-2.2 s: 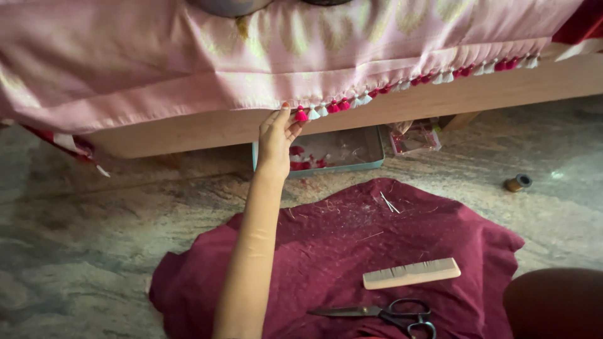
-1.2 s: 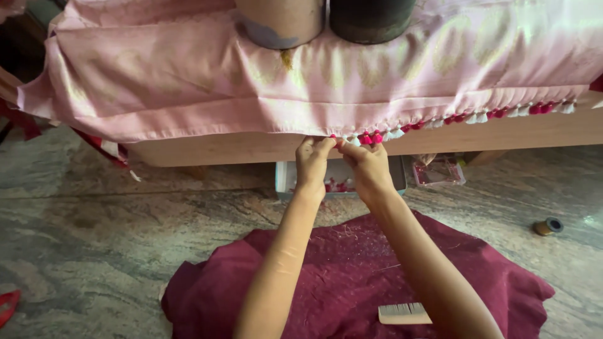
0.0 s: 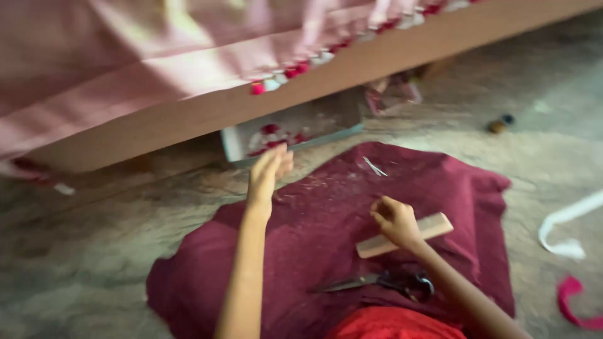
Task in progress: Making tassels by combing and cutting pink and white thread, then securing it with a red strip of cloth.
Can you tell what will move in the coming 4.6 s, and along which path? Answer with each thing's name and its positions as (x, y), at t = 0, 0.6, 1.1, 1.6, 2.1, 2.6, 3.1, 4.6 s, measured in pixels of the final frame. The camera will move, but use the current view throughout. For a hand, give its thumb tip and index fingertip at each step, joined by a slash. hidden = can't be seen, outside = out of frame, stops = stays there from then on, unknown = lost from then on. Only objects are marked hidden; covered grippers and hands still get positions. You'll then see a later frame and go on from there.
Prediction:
pink thread bundle: (568, 306) (568, 306) (536, 170) (543, 168) (434, 225) (455, 263) (446, 274) (491, 282)
beige comb: (405, 236) (405, 236) (405, 236) (405, 236) (405, 236) (405, 236) (405, 236) (578, 300)
left hand: (276, 156)/(283, 147) (294, 221)/(289, 213) (263, 238)/(256, 237) (243, 255)/(233, 246) (438, 291)/(439, 269) (393, 243)/(395, 236) (398, 250)/(398, 243) (418, 259)/(419, 254)
right hand: (372, 211)/(374, 208) (452, 216)/(455, 215) (458, 195)/(469, 192) (469, 192)/(469, 190) (456, 248)/(452, 237) (502, 233)/(503, 228) (395, 277)/(388, 252) (544, 302)/(544, 307)

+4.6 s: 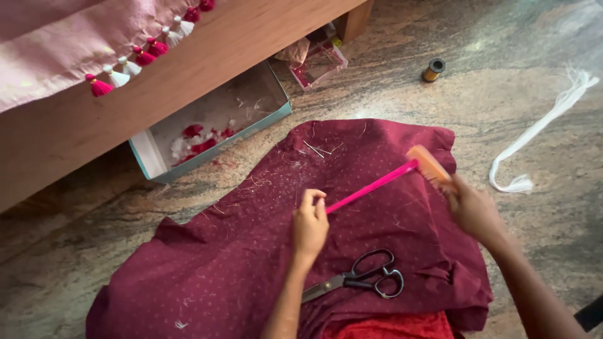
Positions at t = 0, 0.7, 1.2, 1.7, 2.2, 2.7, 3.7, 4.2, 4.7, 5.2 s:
pink thread bundle: (363, 191) (347, 202) (356, 206) (357, 204) (358, 204) (353, 206) (354, 203) (350, 207) (351, 204) (344, 207)
beige comb: (435, 172) (408, 183) (423, 161) (442, 136) (432, 135) (409, 142) (376, 214) (424, 158) (463, 151) (399, 195)
left hand: (319, 199)/(319, 194) (303, 222)/(302, 219) (310, 233)/(310, 230) (312, 237)/(311, 226) (311, 241)/(311, 230) (303, 240)/(304, 231) (302, 238)/(303, 230) (301, 238)/(301, 231) (293, 240)/(295, 232) (287, 239)/(285, 232)
right hand: (442, 188)/(446, 192) (432, 188)/(428, 182) (443, 170)/(441, 170) (432, 161)/(432, 158) (429, 155)/(430, 146) (426, 152)/(423, 145) (400, 208)/(389, 198) (444, 178)/(441, 173) (464, 158)/(459, 155) (430, 200)/(417, 188)

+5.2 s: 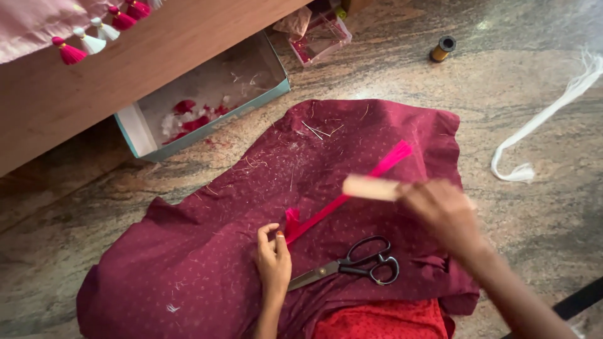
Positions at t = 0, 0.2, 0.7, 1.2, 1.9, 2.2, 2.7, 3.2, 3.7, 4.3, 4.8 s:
pink thread bundle: (337, 202) (337, 200) (332, 201) (295, 206) (333, 191) (331, 191) (281, 217) (265, 221) (259, 214) (245, 220) (248, 220)
beige comb: (396, 191) (404, 168) (429, 165) (413, 154) stops
black-handled scissors: (337, 266) (337, 266) (337, 266) (337, 266) (337, 266) (337, 266) (337, 266) (337, 266) (345, 265) (319, 222) (310, 216)
left hand: (279, 233)/(276, 226) (280, 236)/(275, 226) (275, 227)/(270, 217) (246, 200)/(241, 190) (263, 207)/(259, 200) (268, 199)/(267, 193) (353, 201)/(344, 193) (332, 212)/(329, 208) (252, 190)/(253, 183) (221, 187)/(223, 187) (225, 192)/(226, 190)
right hand: (427, 196)/(414, 183) (428, 188)/(417, 176) (422, 177)/(429, 164) (326, 206)/(321, 202) (417, 167)/(412, 163) (392, 172)/(388, 169) (359, 207)/(355, 202) (354, 203)/(350, 198) (393, 274)/(368, 255) (334, 265)/(353, 243) (325, 252)/(348, 239)

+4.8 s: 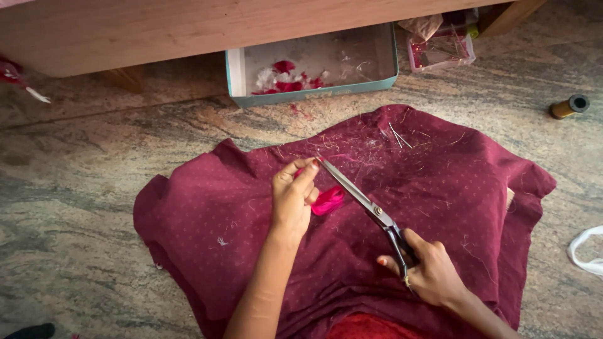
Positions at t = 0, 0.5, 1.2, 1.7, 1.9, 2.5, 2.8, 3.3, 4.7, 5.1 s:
black-handled scissors: (384, 220) (385, 219) (390, 217) (389, 216) (391, 216) (435, 282) (427, 284) stops
long silver needle: (396, 135) (396, 135) (396, 135) (396, 135) (396, 135) (396, 135) (396, 135) (395, 132) hidden (368, 181)
left hand: (313, 165)/(315, 164) (313, 166)/(314, 165) (311, 162)/(313, 161) (317, 168)/(319, 166) (317, 168)/(319, 167) (319, 168)/(320, 167) (323, 172)/(324, 171) (316, 179)/(318, 177) (338, 178)/(343, 174) (346, 182)/(351, 181)
right hand: (382, 260)/(408, 257) (384, 256)/(407, 253) (387, 258)/(408, 255) (390, 257)/(412, 250) (392, 256)/(412, 251) (464, 309)/(466, 296) (434, 180)/(433, 177) (402, 140)/(406, 138) (387, 175)/(385, 162) (374, 191)/(374, 188)

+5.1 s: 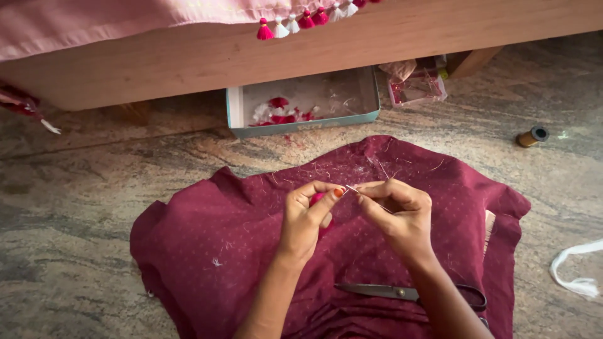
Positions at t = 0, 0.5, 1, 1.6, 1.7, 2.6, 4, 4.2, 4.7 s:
pink thread bundle: (320, 205) (321, 203) (320, 204) hidden hidden hidden (343, 212) (345, 209) (339, 205)
long silver needle: (356, 191) (370, 204) (369, 202) (349, 195) (348, 194) hidden hidden (369, 224) hidden
left hand: (338, 193)/(342, 192) (340, 198)/(345, 195) (340, 195)/(343, 193) (335, 188)/(339, 190) (335, 188)/(339, 190) (332, 188)/(340, 191) (360, 222)/(360, 204) (359, 214)/(358, 198) (329, 181)/(340, 182)
right hand: (361, 200)/(361, 197) (362, 203)/(362, 203) (359, 203)/(359, 204) (352, 201)/(353, 199) (352, 201)/(353, 200) (351, 194)/(350, 187) (372, 202)/(365, 206) (374, 199)/(367, 203) (356, 216)/(351, 182)

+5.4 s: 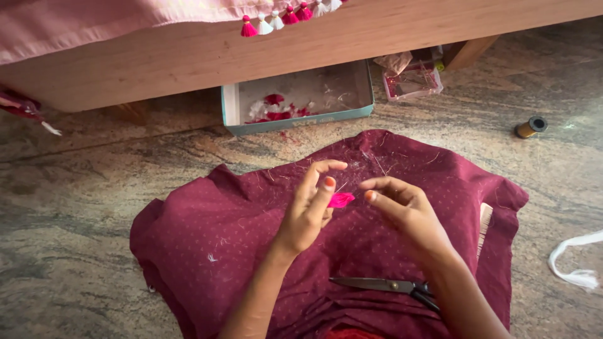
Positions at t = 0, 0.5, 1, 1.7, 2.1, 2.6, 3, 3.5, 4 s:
pink thread bundle: (339, 200) (345, 199) (329, 215) (337, 226) (323, 215) (312, 207) stops
long silver needle: hidden hidden hidden hidden hidden (356, 199) (368, 207) (368, 215) (356, 212)
left hand: (332, 182)/(343, 170) (334, 188)/(336, 168) (338, 197)/(341, 182) (359, 231)/(359, 224) (342, 206)/(344, 196) (334, 201)/(338, 203) (336, 204)/(340, 199) (336, 206)/(341, 202) (332, 203)/(337, 203)
right hand: (370, 198)/(364, 185) (370, 197)/(373, 179) (349, 221)/(343, 215) (370, 227)/(363, 225) (388, 206)/(368, 186) (366, 211)/(365, 204) (363, 208)/(364, 209) (361, 213)/(373, 220) (355, 214)/(364, 221)

